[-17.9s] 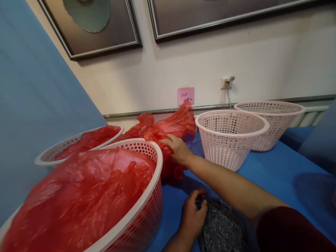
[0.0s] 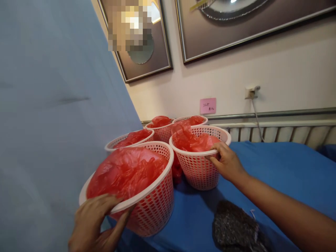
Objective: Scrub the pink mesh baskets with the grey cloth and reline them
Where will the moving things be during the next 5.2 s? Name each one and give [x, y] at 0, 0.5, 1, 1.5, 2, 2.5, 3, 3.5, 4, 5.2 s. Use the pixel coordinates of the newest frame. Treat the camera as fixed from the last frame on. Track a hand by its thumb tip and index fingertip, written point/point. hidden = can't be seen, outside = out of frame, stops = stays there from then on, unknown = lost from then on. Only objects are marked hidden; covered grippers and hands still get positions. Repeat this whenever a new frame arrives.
pink mesh basket: [200, 158] [201, 152] [201, 152] [201, 152] [201, 152] [201, 152] [201, 152] [201, 152] [216, 154] [244, 150]
pink mesh basket with red bag: [134, 189] [143, 180] [156, 167] stops
red plastic bag: [193, 139] [194, 134] [194, 134] [194, 134] [194, 134] [194, 134] [194, 134] [194, 134] [211, 144] [245, 143]
right hand: [209, 155]/[210, 153] [223, 164]/[229, 146] [240, 180]/[234, 170] outside/[307, 143] outside/[309, 147] [314, 128]/[288, 148] [307, 132]/[285, 151] [238, 159]/[237, 144] [248, 171]/[245, 165] [262, 177]/[255, 174]

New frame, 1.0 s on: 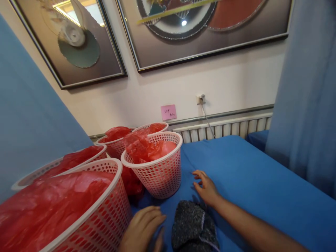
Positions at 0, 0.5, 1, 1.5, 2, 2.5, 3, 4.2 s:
pink mesh basket: [155, 167] [155, 167] [155, 167] [155, 167] [155, 167] [155, 167] [170, 165] [196, 154]
red plastic bag: [148, 148] [148, 148] [148, 148] [148, 148] [148, 148] [148, 148] [166, 155] [198, 147]
left hand: [156, 229]/[165, 221] [220, 165]/[218, 159] [192, 142]/[203, 157] [187, 138]/[197, 153] [188, 140]/[198, 155] unknown
right hand: [196, 183]/[191, 174] [234, 147]/[223, 144] [246, 130]/[229, 145] [231, 130]/[222, 146] [228, 133]/[220, 150] [187, 165]/[185, 151] [197, 174]/[194, 169] [210, 175]/[206, 174]

